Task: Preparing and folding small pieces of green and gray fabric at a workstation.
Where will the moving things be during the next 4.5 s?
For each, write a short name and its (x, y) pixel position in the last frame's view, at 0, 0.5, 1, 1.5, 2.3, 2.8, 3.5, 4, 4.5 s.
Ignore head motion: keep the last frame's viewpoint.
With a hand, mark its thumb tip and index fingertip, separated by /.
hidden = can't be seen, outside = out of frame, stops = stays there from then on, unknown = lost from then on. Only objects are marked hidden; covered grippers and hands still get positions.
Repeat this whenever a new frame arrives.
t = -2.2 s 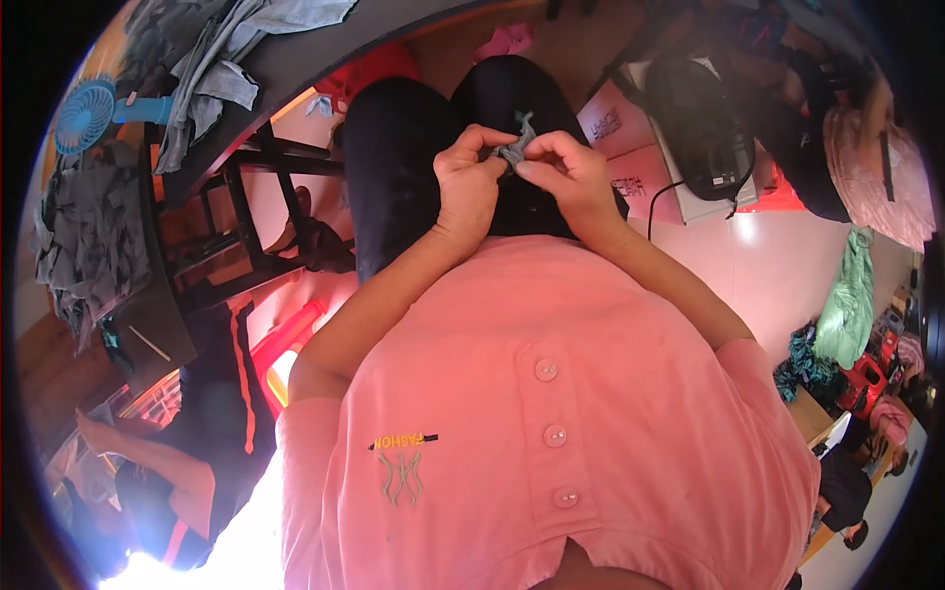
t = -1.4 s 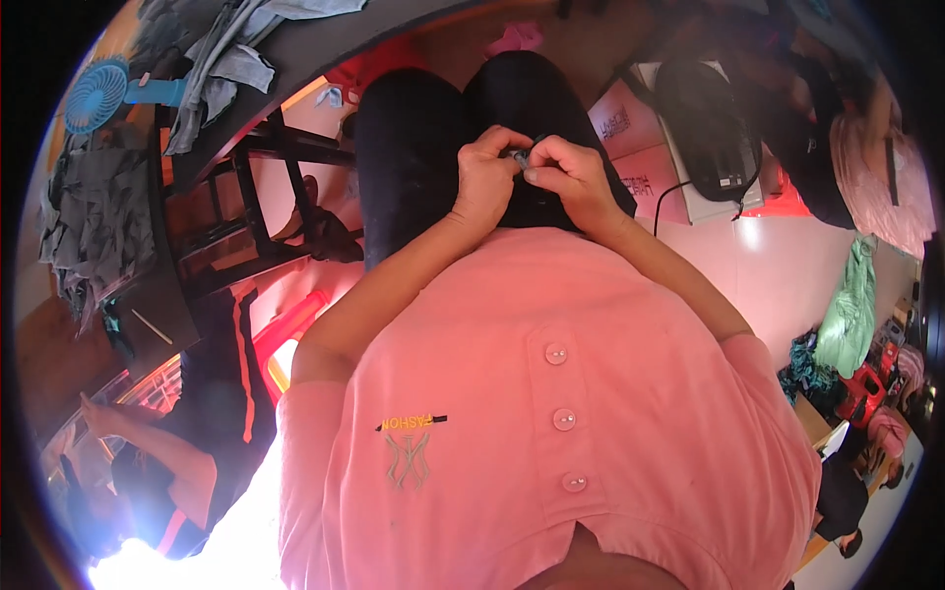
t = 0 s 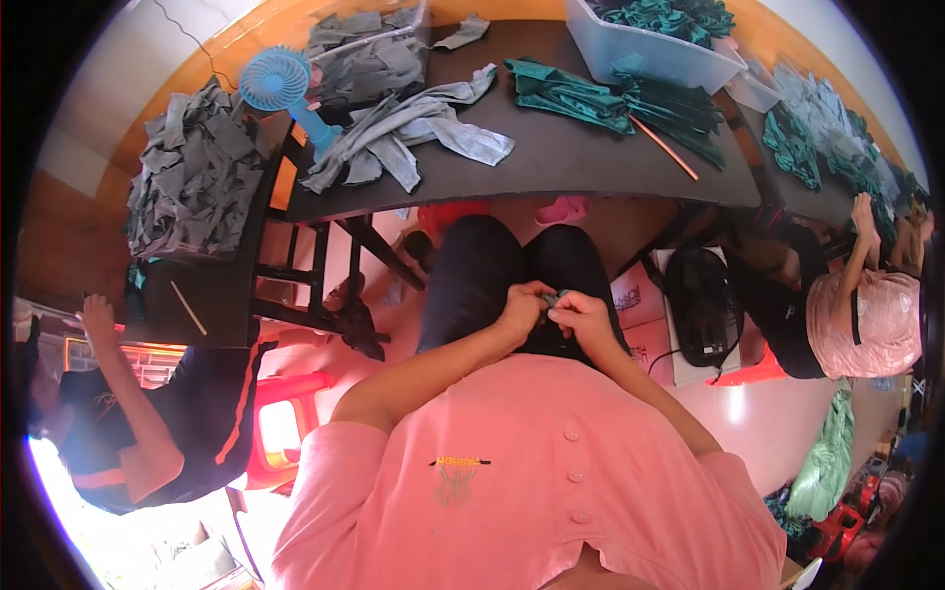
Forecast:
green velvet fabric strip with gray reverse: (549, 299) (565, 308) (560, 288) (553, 264) (568, 279) (568, 293) (557, 284) (559, 292) (563, 301)
left hand: (546, 306)/(554, 296) (555, 315)/(564, 301) (554, 306)/(560, 300) (540, 273)/(554, 255) (553, 285)/(571, 265) (557, 294)/(569, 283) (540, 292)/(556, 279) (556, 297)/(567, 285) (561, 305)/(573, 293)
right hand: (551, 311)/(555, 314) (727, 355)/(708, 345) (580, 271)/(545, 251) (591, 286)/(587, 279) (590, 273)/(580, 267) (582, 285)/(579, 280) (576, 290)/(575, 289) (577, 294)/(575, 288) (581, 307)/(583, 306)

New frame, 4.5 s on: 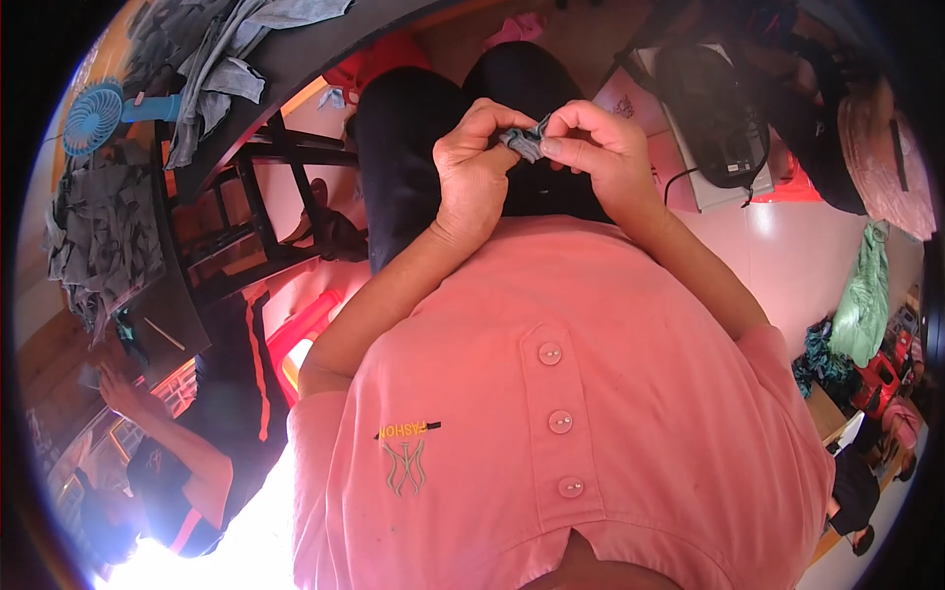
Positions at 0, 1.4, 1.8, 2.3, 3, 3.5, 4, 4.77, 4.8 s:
green velvet fabric strip with gray reverse: (521, 142) (519, 143) (527, 152) (502, 141) (501, 131) (520, 147) (514, 110) (531, 145) (535, 141)
left hand: (522, 146)/(533, 128) (508, 147)/(527, 129) (516, 155)/(538, 142) (500, 149)/(511, 133) (495, 136)/(496, 120) (516, 129)/(530, 123) (515, 119)/(512, 112) (515, 136)/(529, 158) (518, 136)/(534, 157)
right hand: (547, 145)/(551, 143) (542, 127)/(539, 121) (552, 140)/(554, 131) (527, 127)/(538, 110) (515, 120)/(507, 104) (539, 125)/(523, 108) (521, 126)/(510, 98) (561, 133)/(544, 126) (561, 130)/(545, 124)

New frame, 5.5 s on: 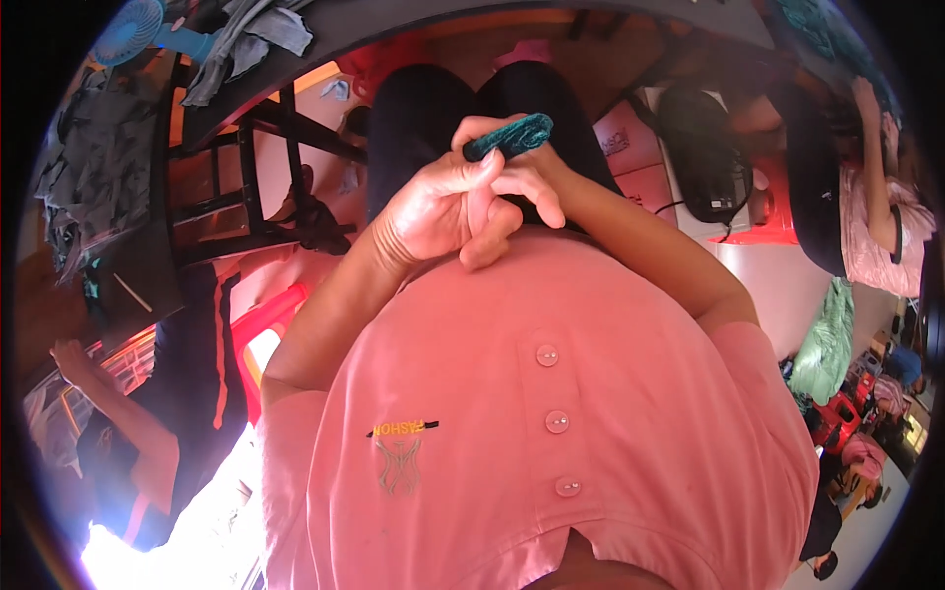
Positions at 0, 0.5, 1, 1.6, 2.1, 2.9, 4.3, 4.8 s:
green velvet fabric strip with gray reverse: (505, 139) (458, 122) (491, 125) (499, 142) (500, 149) (491, 152) (537, 169) (540, 162)
left hand: (494, 136)/(548, 219) (469, 114)/(536, 139) (507, 111)/(543, 131) (521, 131)/(555, 163) (518, 126)/(552, 169) (508, 136)/(533, 171) (527, 148)/(556, 196) (537, 152)/(563, 201)
right hand: (476, 165)/(470, 153) (685, 455)/(638, 438) (557, 127)/(566, 119) (568, 146)/(582, 142) (578, 163)/(575, 157) (596, 177)/(603, 168) (568, 167)/(556, 154) (567, 161)/(556, 150)

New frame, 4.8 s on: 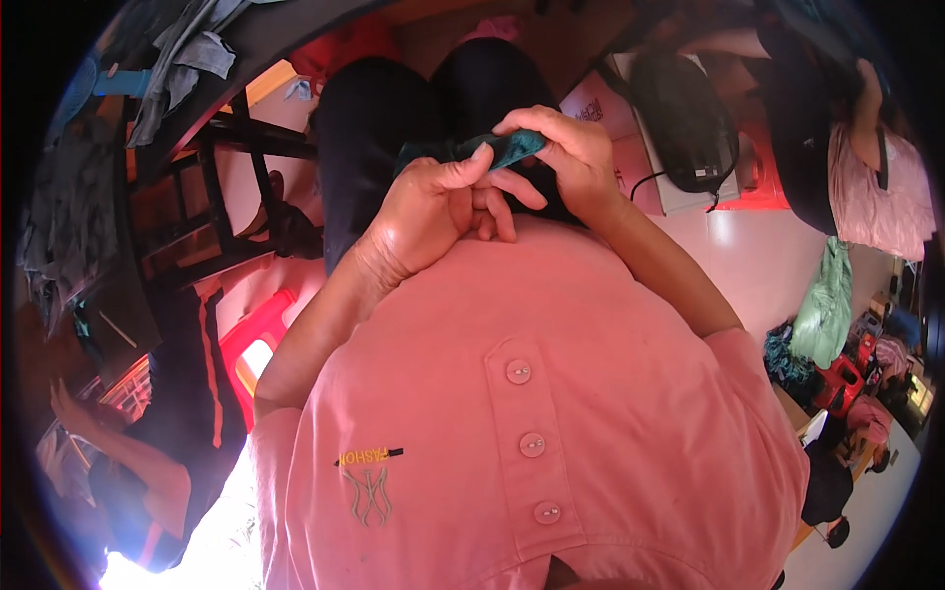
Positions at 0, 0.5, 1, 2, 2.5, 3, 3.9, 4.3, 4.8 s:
green velvet fabric strip with gray reverse: (493, 147) (491, 118) (483, 114) (504, 144) (516, 122) (511, 132) (515, 121) (508, 118) (526, 120)
left hand: (485, 138)/(523, 187) (500, 130)/(542, 172) (538, 176)/(541, 145) (526, 199)/(521, 179) (519, 162)/(518, 118) (488, 147)/(475, 142) (478, 134)/(463, 140) (455, 124)/(450, 125) (467, 136)/(472, 130)
right hand: (525, 142)/(511, 131) (560, 92)/(549, 81) (556, 50)/(553, 59) (484, 111)/(481, 119) (555, 63)/(548, 66) (547, 75)/(554, 72) (552, 92)/(563, 92) (543, 72)/(552, 81) (582, 100)/(571, 109)

